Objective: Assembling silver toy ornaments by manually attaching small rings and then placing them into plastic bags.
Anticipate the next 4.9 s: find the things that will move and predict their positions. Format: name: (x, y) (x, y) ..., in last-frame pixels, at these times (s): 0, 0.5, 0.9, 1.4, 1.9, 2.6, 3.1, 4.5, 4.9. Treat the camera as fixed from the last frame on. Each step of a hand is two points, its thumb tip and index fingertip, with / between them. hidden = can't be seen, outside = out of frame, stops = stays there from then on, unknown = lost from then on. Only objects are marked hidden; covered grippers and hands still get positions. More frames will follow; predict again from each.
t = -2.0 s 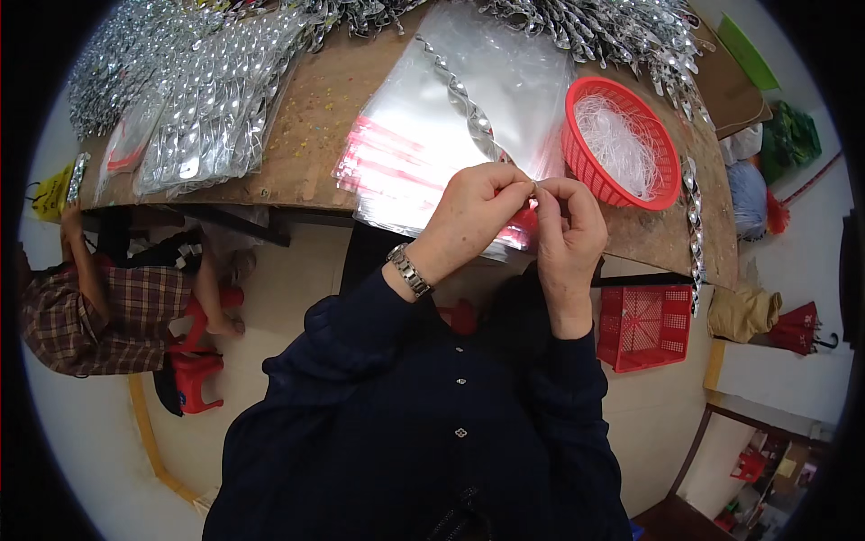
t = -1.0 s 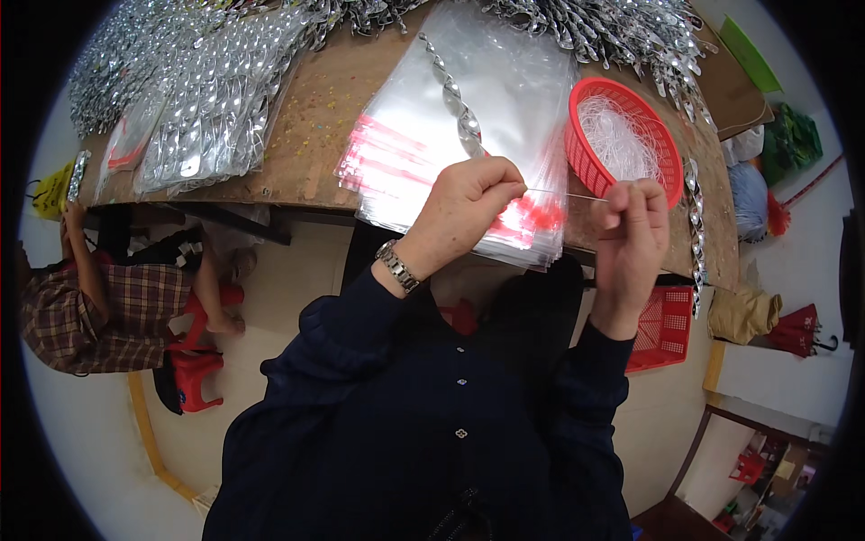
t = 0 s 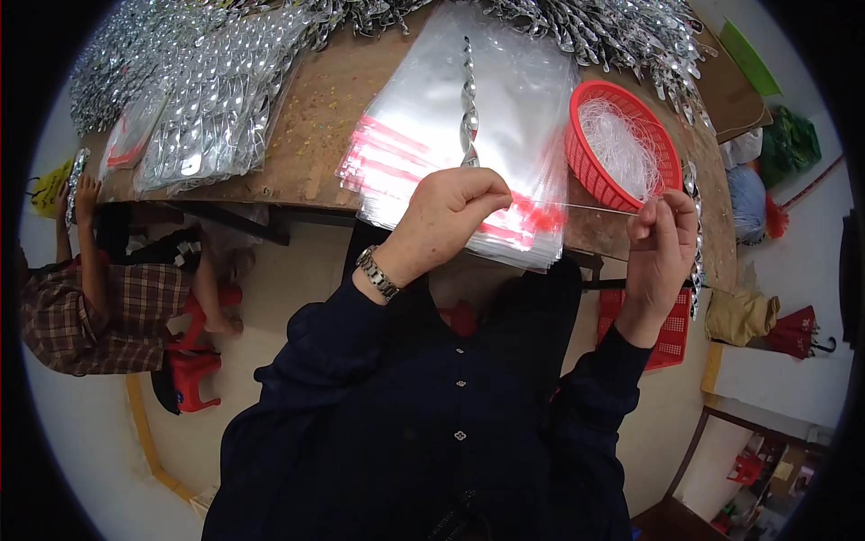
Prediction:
silver spiral ornament: (469, 122) (474, 131) (471, 132) (468, 132) (513, 221) (513, 281) (698, 236) (692, 233) (692, 233)
thin clear string: (574, 206) (546, 211) (536, 219) (531, 220) (507, 295) (393, 291) (709, 173) hidden hidden
left hand: (503, 200)/(502, 201) (521, 213)/(520, 212) (519, 217)/(516, 215) (492, 215)/(491, 210) (461, 285)/(466, 283) (256, 161)/(325, 137) (431, 149)/(444, 146) (441, 169)/(450, 167) (444, 171)/(453, 168)
right hand: (660, 206)/(663, 190) (572, 216)/(569, 197) (555, 222)/(561, 224) (570, 228)/(573, 229) (531, 218)/(529, 160) (614, 316)/(616, 311) (709, 251)/(708, 254) (662, 231)/(663, 226) (644, 232)/(646, 227)

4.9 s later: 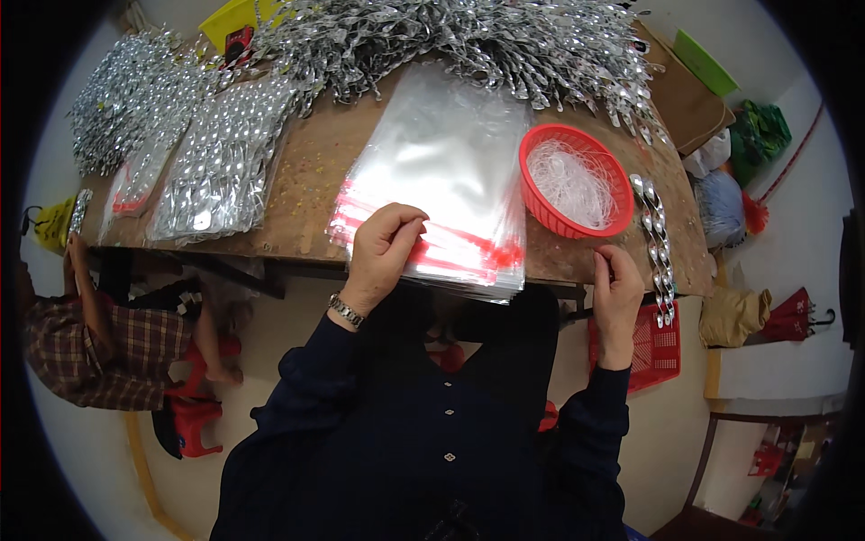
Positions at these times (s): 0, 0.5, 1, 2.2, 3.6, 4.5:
right hand: (602, 255)/(603, 250) (588, 268)/(588, 260) (577, 283)/(579, 276) (557, 304)/(558, 295) (551, 318)/(553, 311) (539, 334)/(539, 326)

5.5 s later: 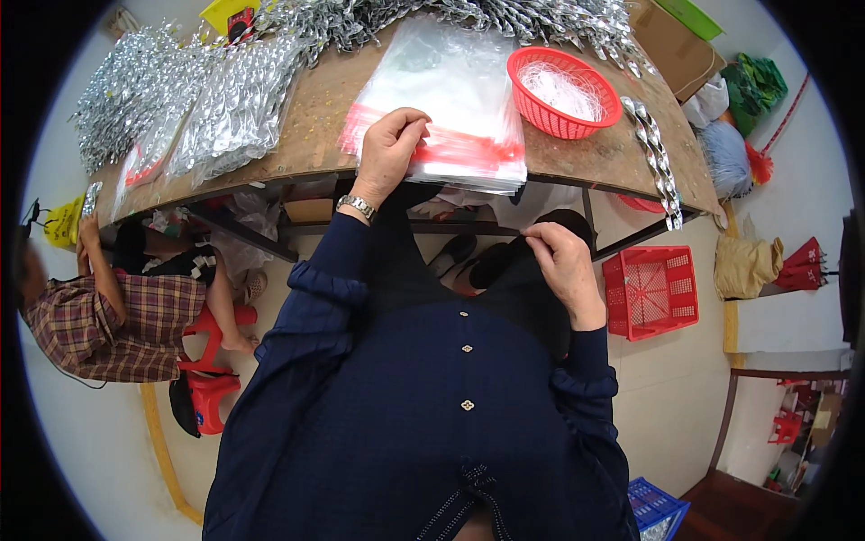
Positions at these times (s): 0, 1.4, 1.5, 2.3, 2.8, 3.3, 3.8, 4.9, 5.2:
left hand: (421, 124)/(428, 122) (422, 132)/(422, 129) (419, 132)/(420, 130) (422, 142)/(424, 138) stops
right hand: (535, 239)/(534, 234) (488, 228)/(481, 216) (491, 224)/(483, 211) (682, 430)/(800, 375) unknown

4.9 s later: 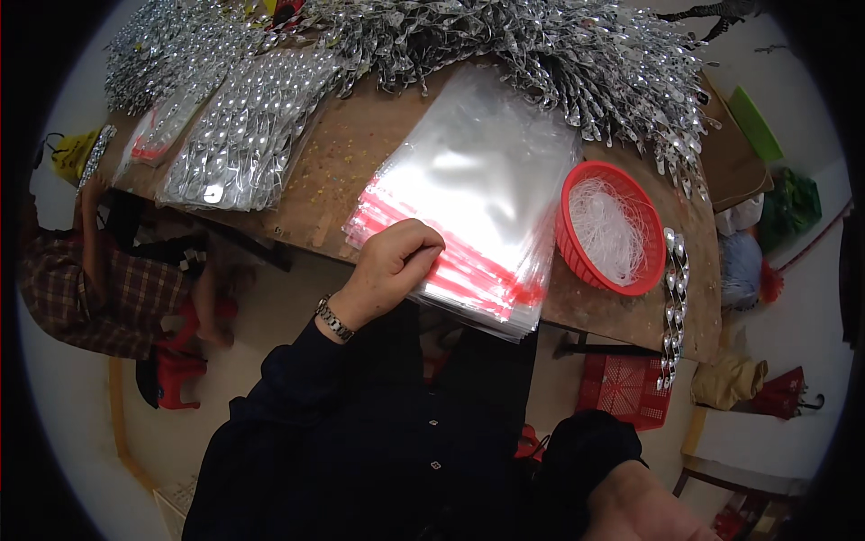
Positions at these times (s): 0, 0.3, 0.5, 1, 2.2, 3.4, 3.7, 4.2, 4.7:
silver spiral ornament: hidden hidden hidden hidden (496, 59) (469, 250) (467, 247) (414, 311) (416, 295)
left hand: (434, 253)/(436, 248) (439, 254)/(440, 252) (439, 251)/(440, 250) (425, 95)/(425, 89) (471, 47)/(480, 37) (480, 258)/(463, 277) (480, 251)/(469, 269) (483, 245)/(480, 263) (467, 241)/(475, 251)

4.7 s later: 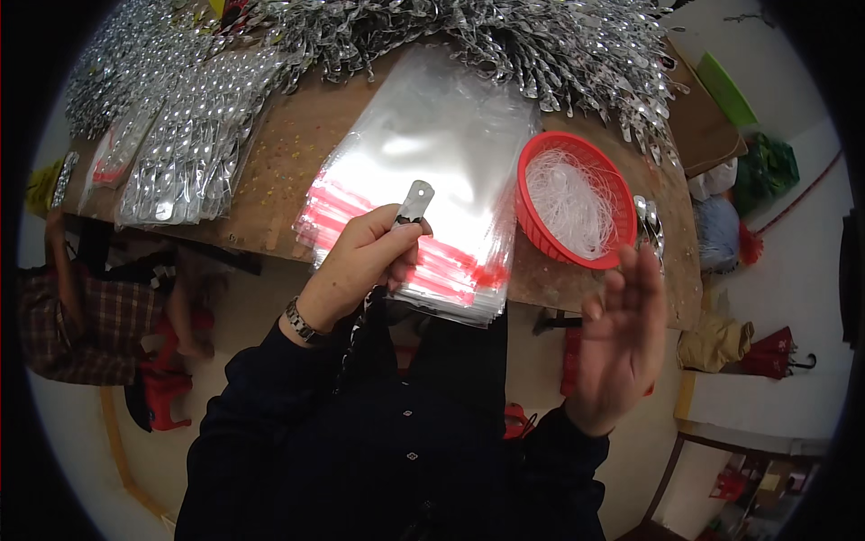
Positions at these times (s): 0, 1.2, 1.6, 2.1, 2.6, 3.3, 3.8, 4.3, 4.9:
silver spiral ornament: (372, 289) (379, 300) (384, 300) (389, 299) hidden hidden (404, 300) (430, 295) (430, 294)
thin clear string: hidden hidden hidden hidden hidden (565, 198) (579, 213) (500, 252) (491, 260)
left hand: (418, 228)/(429, 237) (423, 238)/(435, 248) (429, 240)/(441, 250) (441, 235)/(451, 244) unknown
right hand: (668, 305)/(650, 248) (589, 198)/(593, 200) (574, 195)/(581, 196) (602, 188)/(598, 196) (593, 191)/(590, 196) (570, 197)/(575, 197) (588, 189)/(585, 193) (506, 265)/(508, 263) (506, 273)/(508, 268)

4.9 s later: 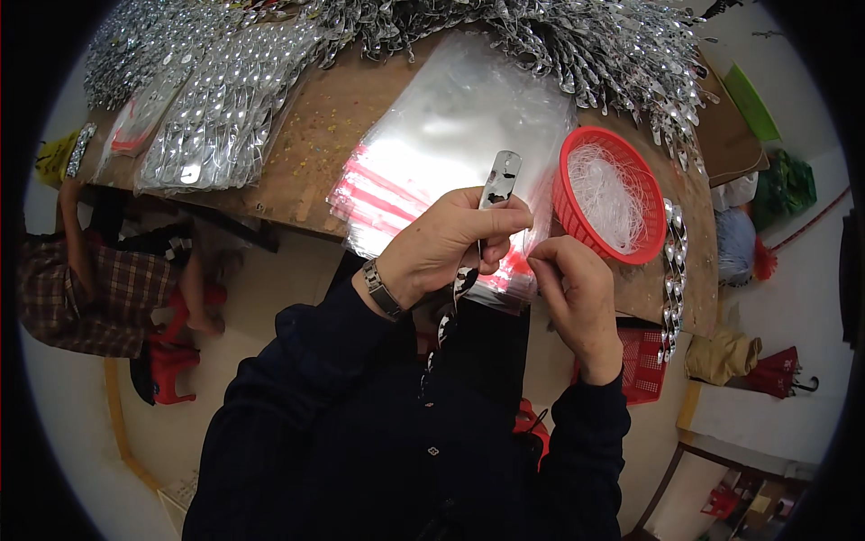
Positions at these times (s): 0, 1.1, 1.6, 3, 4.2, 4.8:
silver spiral ornament: (466, 275) (444, 255) (469, 223) (492, 232) (495, 233) (503, 243)
thin clear string: (528, 245) (521, 232) (512, 222) (507, 221) (506, 239) (509, 244)
left hand: (523, 211)/(523, 222) (485, 189)/(488, 192) (502, 227)/(503, 234) (489, 242)/(506, 230) (482, 240)/(503, 237) (493, 256)/(506, 249)
right hand: (541, 260)/(543, 255) (557, 267)/(560, 258) (521, 239)/(514, 219) (526, 227)/(522, 224) (523, 241)/(519, 242) (521, 238)/(524, 237)

